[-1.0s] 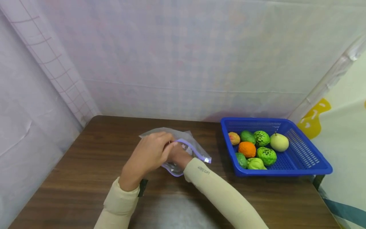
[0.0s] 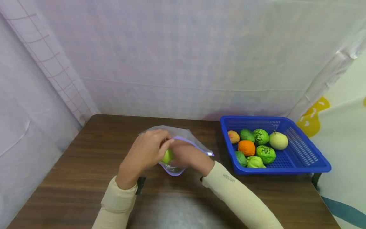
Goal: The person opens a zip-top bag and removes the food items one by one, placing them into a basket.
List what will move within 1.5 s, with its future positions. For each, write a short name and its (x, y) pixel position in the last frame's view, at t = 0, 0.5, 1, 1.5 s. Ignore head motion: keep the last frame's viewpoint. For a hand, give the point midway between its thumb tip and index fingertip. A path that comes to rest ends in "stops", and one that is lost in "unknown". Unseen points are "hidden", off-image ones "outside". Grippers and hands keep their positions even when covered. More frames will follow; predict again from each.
smooth green apple: (168, 156) (174, 157) (182, 169) hidden
right hand: (168, 154) (172, 157) (181, 170) unknown

